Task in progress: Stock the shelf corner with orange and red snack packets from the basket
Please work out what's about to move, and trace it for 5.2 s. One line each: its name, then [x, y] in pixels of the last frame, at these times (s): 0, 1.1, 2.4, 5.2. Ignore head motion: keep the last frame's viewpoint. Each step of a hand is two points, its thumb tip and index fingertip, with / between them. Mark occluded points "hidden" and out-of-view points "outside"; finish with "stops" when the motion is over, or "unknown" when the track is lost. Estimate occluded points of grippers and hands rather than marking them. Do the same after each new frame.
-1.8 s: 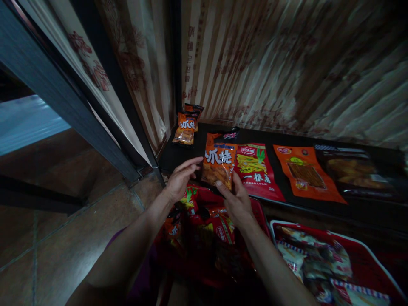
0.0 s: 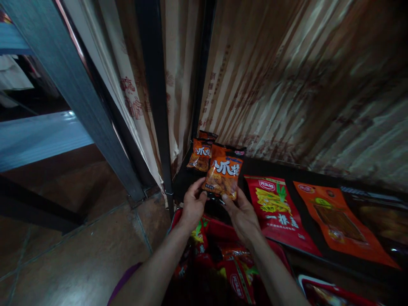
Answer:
orange and black snack packet: [224, 173] [200, 165] stops
left hand: [207, 192]/[205, 178] [188, 188]/[185, 176] [195, 189]/[196, 174] [194, 188]/[194, 171]
right hand: [222, 193]/[227, 181] [202, 182]/[204, 175] [209, 158]/[210, 156] [210, 141]/[211, 140]

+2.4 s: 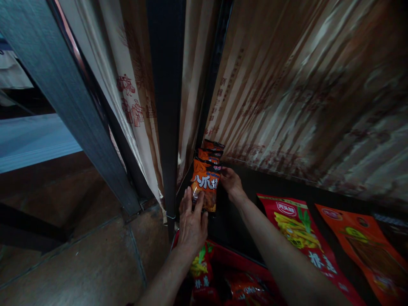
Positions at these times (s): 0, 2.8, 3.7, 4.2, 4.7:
right hand: [216, 172]/[217, 170] [216, 152]/[217, 151] [215, 158]/[217, 152] unknown

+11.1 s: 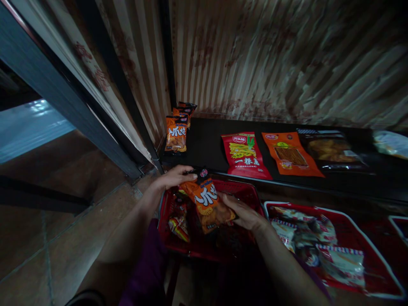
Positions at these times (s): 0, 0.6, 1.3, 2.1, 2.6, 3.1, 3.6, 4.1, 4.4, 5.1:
orange and black snack packet: [207, 201] [215, 174] [210, 166] [207, 165] stops
left hand: [198, 179]/[199, 179] [199, 157]/[200, 161] [195, 152]/[198, 155] [188, 151]/[191, 157] [188, 151]/[191, 157] [187, 151]/[191, 158] [188, 151]/[191, 156] stops
right hand: [220, 196]/[210, 194] [230, 185]/[225, 177] [227, 178]/[224, 178] [221, 183]/[221, 178] [220, 184]/[221, 179] [219, 185]/[219, 179] [219, 184]/[220, 182] [216, 186]/[219, 181] [216, 187]/[221, 185] [222, 182]/[222, 182]

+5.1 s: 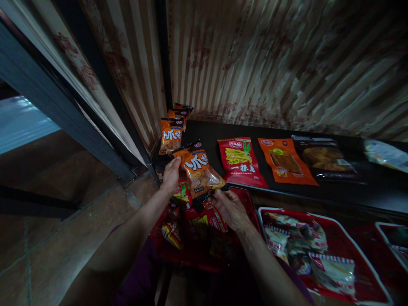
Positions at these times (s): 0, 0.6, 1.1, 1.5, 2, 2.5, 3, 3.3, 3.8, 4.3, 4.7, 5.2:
orange and black snack packet: [200, 171] [201, 170] [198, 183] [195, 184] [194, 184] [196, 180] [201, 176] [205, 174] [208, 168] [198, 171] [201, 179] [204, 177]
left hand: [181, 156]/[185, 159] [183, 157]/[185, 162] [179, 152]/[181, 152] [183, 157]/[182, 163] [180, 155]/[176, 165] [180, 154]/[180, 161] [184, 161]/[182, 155] [193, 168]/[192, 159] [205, 179]/[199, 158] [198, 178]/[191, 161] [191, 179]/[198, 167] [193, 180]/[196, 159]
right hand: [217, 191]/[217, 191] [222, 185]/[222, 185] [219, 194]/[221, 191] [215, 196]/[221, 196] [215, 198]/[220, 195] [216, 192]/[214, 186] [222, 187]/[220, 183] [225, 186]/[226, 183] [222, 190]/[221, 182] [202, 207]/[203, 188] [220, 197]/[222, 176] [208, 195]/[210, 179]

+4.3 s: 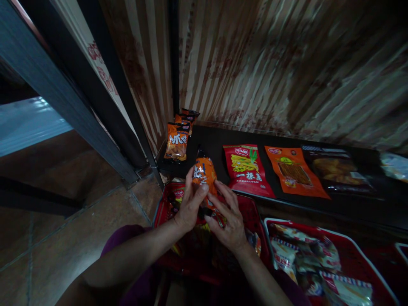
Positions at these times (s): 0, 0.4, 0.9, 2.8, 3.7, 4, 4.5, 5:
orange and black snack packet: [205, 177] [207, 185] [209, 183] [215, 213] [205, 189] [205, 192] [215, 203] [200, 181]
left hand: [204, 184]/[197, 167] [197, 184]/[204, 173] [199, 186]/[202, 164] [211, 193]/[214, 190] [195, 176]/[197, 175] [196, 179]/[198, 178] [209, 191]/[212, 189] [196, 171]/[195, 170]
right hand: [207, 214]/[209, 194] [226, 205]/[229, 183] [214, 202]/[215, 186] [236, 187]/[238, 184] [221, 196]/[216, 186] [226, 190]/[223, 181] [228, 189]/[229, 190] [215, 198]/[214, 191]

